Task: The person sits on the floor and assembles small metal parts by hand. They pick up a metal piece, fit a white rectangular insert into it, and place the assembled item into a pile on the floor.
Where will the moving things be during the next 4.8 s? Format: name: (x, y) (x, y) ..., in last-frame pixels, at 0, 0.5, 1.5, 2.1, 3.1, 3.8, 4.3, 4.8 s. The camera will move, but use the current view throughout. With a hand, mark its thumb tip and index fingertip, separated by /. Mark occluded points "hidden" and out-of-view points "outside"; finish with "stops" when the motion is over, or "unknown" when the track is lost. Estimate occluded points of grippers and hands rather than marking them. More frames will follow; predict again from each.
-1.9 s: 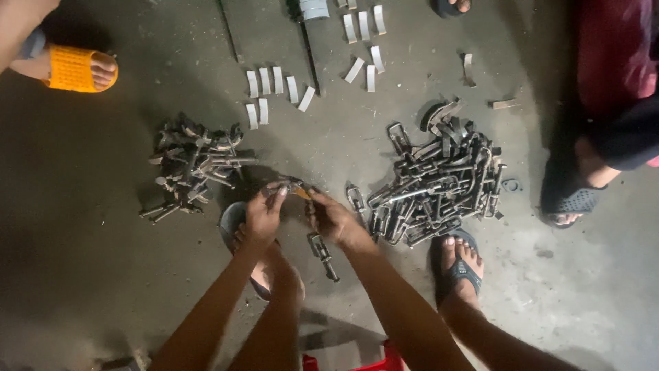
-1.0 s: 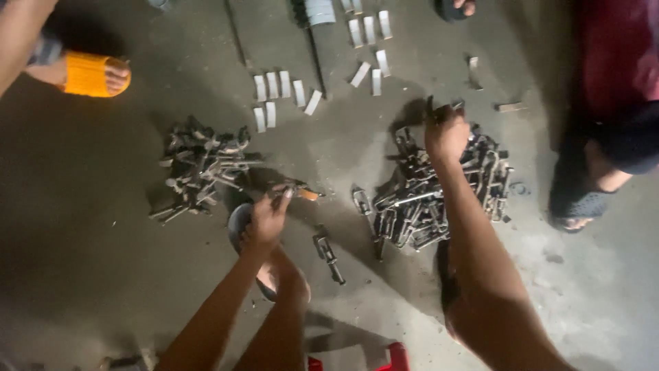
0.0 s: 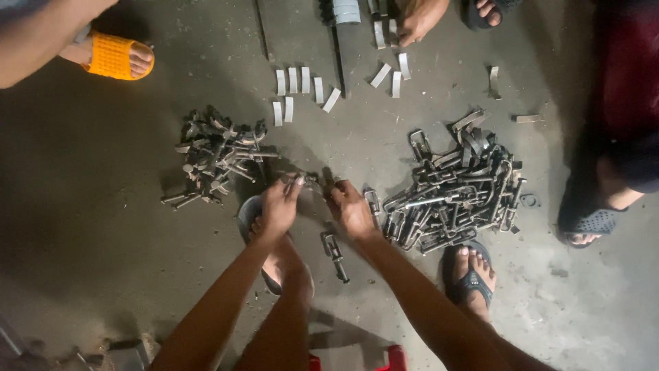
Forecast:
metal screw clamp with bolt: (303, 179) (304, 181) (303, 185) (314, 191) (326, 203) (333, 223) stops
stack of curved metal strips: (329, 188) (325, 187) (323, 191) (316, 176) (315, 196) (330, 214) (331, 219) (336, 218)
left hand: (300, 183)/(298, 180) (304, 181)/(301, 180) (310, 183)/(295, 176) (304, 189)/(310, 161) (328, 211)/(317, 179) (326, 232)/(333, 201) (331, 240)/(333, 201) (325, 232)/(333, 204)
right hand: (324, 204)/(327, 198) (321, 201)/(323, 194) (321, 201)/(326, 195) (317, 202)/(320, 183) (351, 224)/(351, 209) (335, 221)/(337, 216) (339, 227)/(338, 221) (342, 225)/(337, 226)

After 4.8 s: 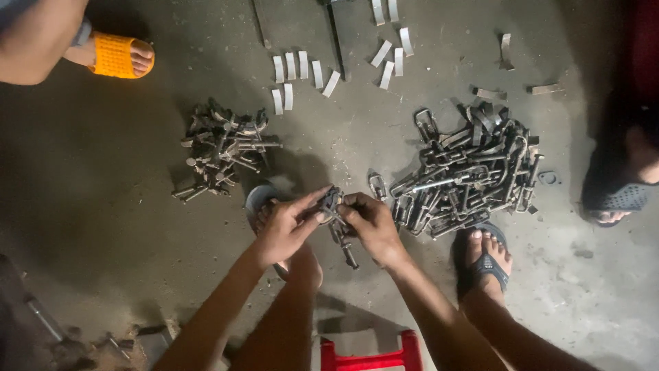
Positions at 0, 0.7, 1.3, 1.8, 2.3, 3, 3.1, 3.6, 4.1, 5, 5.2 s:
metal screw clamp with bolt: (334, 212) (335, 213) (336, 212) (333, 209) (324, 207) (323, 207) (322, 207) (320, 210) (319, 206) (330, 210) (330, 210)
stack of curved metal strips: (328, 203) (329, 203) (330, 203) (328, 200) (314, 198) (313, 197) (313, 197) (311, 199) (305, 198) (323, 201) (325, 201)
left hand: (323, 217)/(330, 189) (324, 216)/(330, 188) (333, 236)/(331, 188) (330, 222)/(327, 187) (319, 217)/(315, 184) (316, 218)/(313, 183) (317, 217)/(311, 184) (313, 220)/(313, 187) (307, 217)/(306, 184) (318, 222)/(327, 185) (313, 218)/(326, 189)
right hand: (340, 209)/(336, 211) (339, 211)/(337, 212) (340, 206)/(340, 210) (329, 217)/(334, 204) (344, 226)/(346, 228) (341, 225)/(339, 224) (342, 227)/(338, 232) (340, 218)/(352, 243) (337, 229)/(335, 218) (332, 205)/(332, 204) (331, 206)/(331, 208)

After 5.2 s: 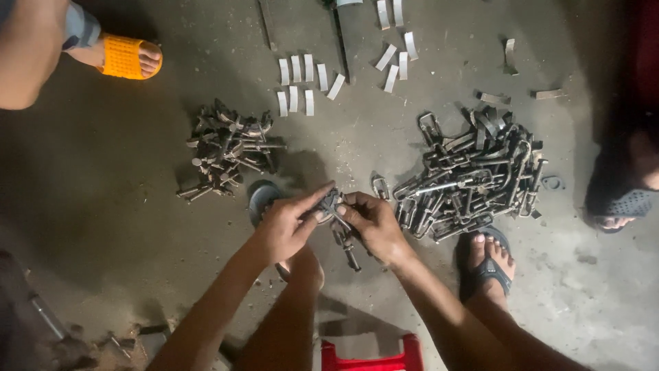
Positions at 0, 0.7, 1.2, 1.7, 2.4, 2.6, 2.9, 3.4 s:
stack of curved metal strips: (328, 202) (329, 204) (327, 206) (326, 203) (315, 199) stops
left hand: (317, 219)/(330, 190) (317, 218)/(330, 188) (324, 224)/(332, 184) (336, 222)/(329, 191) (318, 216)/(315, 180) (318, 220)/(315, 181) (317, 218)/(314, 180) (318, 223)/(318, 184)
right hand: (335, 206)/(334, 209) (337, 211)/(337, 216) (336, 207)/(337, 210) (330, 214)/(336, 211) (340, 233)/(345, 223) (345, 234)/(350, 230) (350, 231)/(348, 235) (341, 250)/(347, 231)

